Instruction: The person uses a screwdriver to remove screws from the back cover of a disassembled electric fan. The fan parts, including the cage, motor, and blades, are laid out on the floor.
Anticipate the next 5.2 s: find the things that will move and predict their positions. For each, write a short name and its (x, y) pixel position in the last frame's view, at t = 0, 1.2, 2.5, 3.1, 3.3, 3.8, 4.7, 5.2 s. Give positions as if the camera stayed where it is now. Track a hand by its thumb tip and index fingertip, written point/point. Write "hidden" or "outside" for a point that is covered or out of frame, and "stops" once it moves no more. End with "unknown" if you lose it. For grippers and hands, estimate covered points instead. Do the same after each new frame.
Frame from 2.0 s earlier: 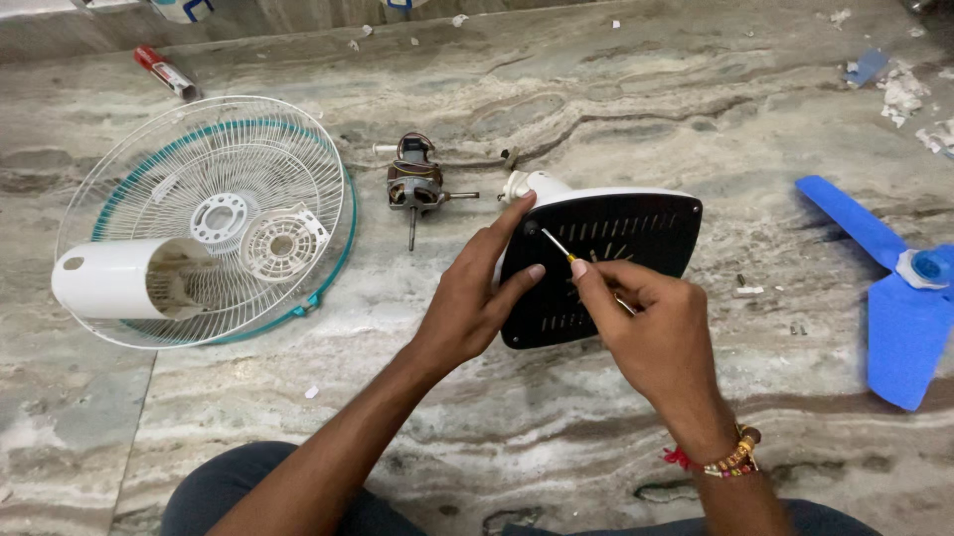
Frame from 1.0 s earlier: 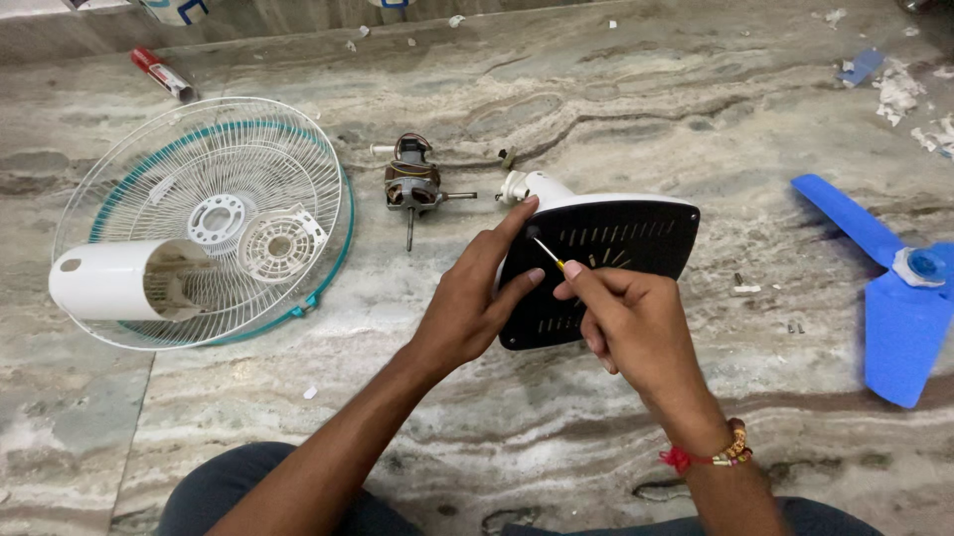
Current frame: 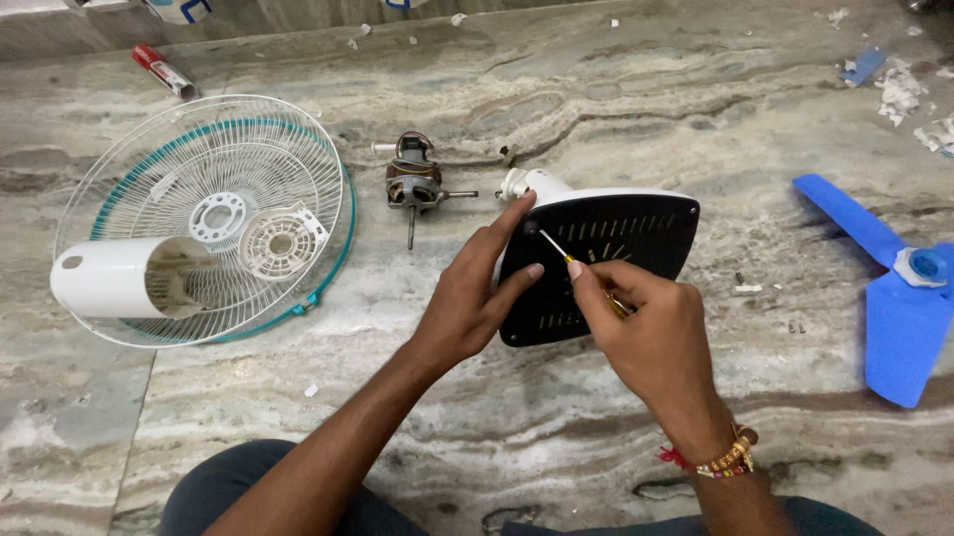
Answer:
right hand: (574, 270)/(577, 271) (579, 267)/(559, 302) (576, 271)/(577, 269) (565, 275)/(577, 263) (566, 281)/(577, 264) stops

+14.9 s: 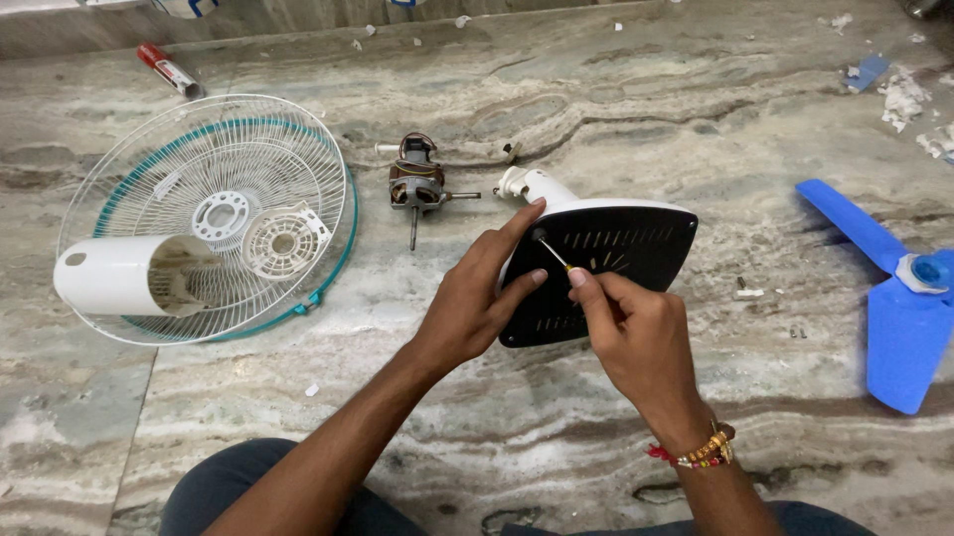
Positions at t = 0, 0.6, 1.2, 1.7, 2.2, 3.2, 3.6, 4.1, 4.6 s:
right hand: (579, 277)/(578, 294) (573, 279)/(579, 261) (582, 277)/(588, 276) (580, 280)/(583, 281) (581, 276)/(588, 274) (577, 281)/(583, 291) (577, 279)/(591, 266) (576, 282)/(581, 278) (579, 277)/(582, 288)

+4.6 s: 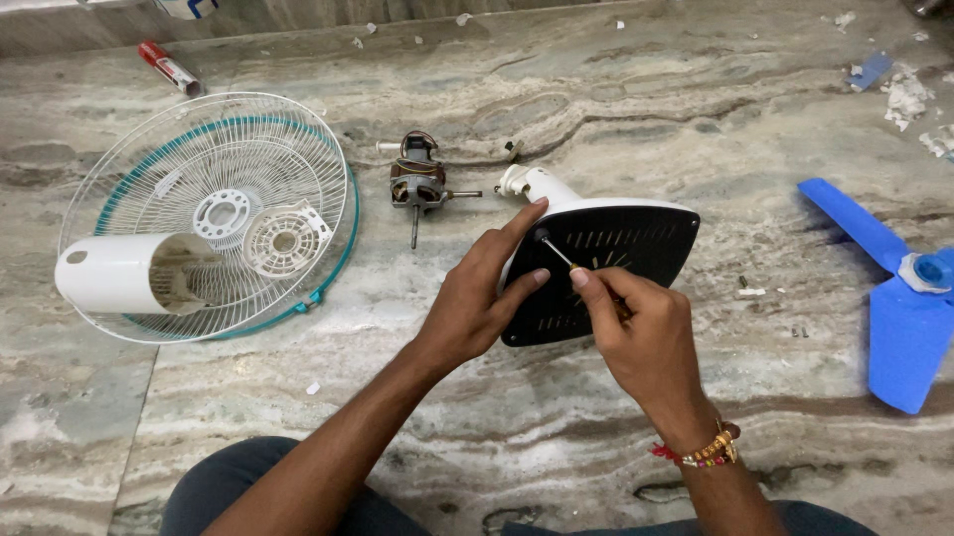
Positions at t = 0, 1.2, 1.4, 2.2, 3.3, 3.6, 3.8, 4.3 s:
right hand: (579, 276)/(582, 287) (580, 280)/(588, 260) (582, 277)/(590, 264) (594, 266)/(599, 257) (585, 272)/(593, 266) (581, 274)/(587, 269) (585, 273)/(590, 271) (579, 278)/(593, 264)

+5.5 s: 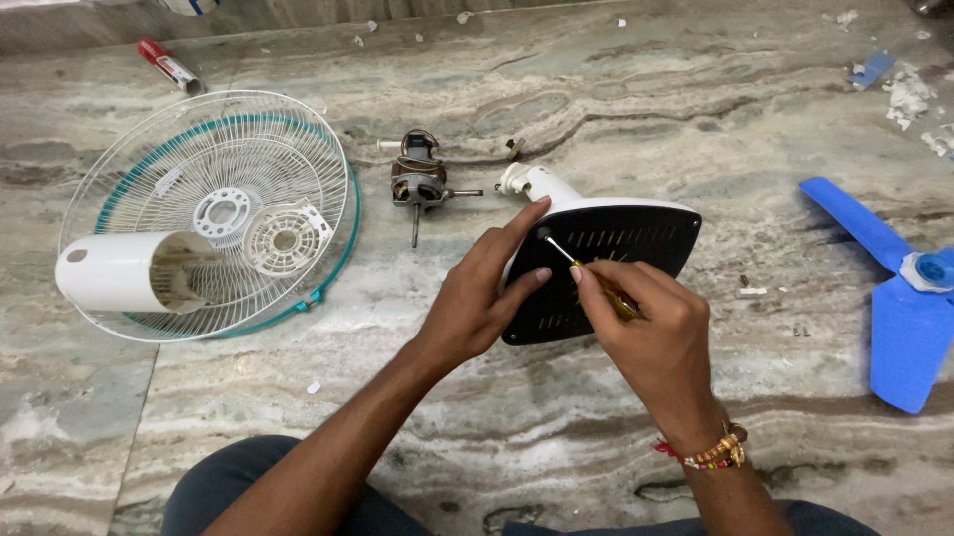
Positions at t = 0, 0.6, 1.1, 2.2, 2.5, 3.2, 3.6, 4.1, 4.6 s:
yellow-handled screwdriver: (592, 275) (587, 269) (593, 278) (585, 270) (591, 269) (714, 285) (663, 373) (654, 404) hidden
white fan base with black cover: (602, 271) (599, 272) (599, 271) (598, 273) (599, 274) (586, 280) (577, 290) (582, 299) (592, 289)
left hand: (547, 277)/(544, 199) (545, 276)/(541, 198) (546, 274)/(541, 198) (545, 277)/(543, 199) (545, 280)/(543, 202) (532, 276)/(526, 202) (521, 280)/(512, 208) (520, 287)/(507, 213) (537, 290)/(526, 214)
right hand: (583, 274)/(587, 267) (587, 277)/(591, 264) (587, 277)/(593, 271) (586, 276)/(590, 260) (591, 278)/(593, 259) (695, 287)/(715, 279) (647, 385)/(665, 373) (658, 345)/(674, 340) (560, 262)/(569, 250)

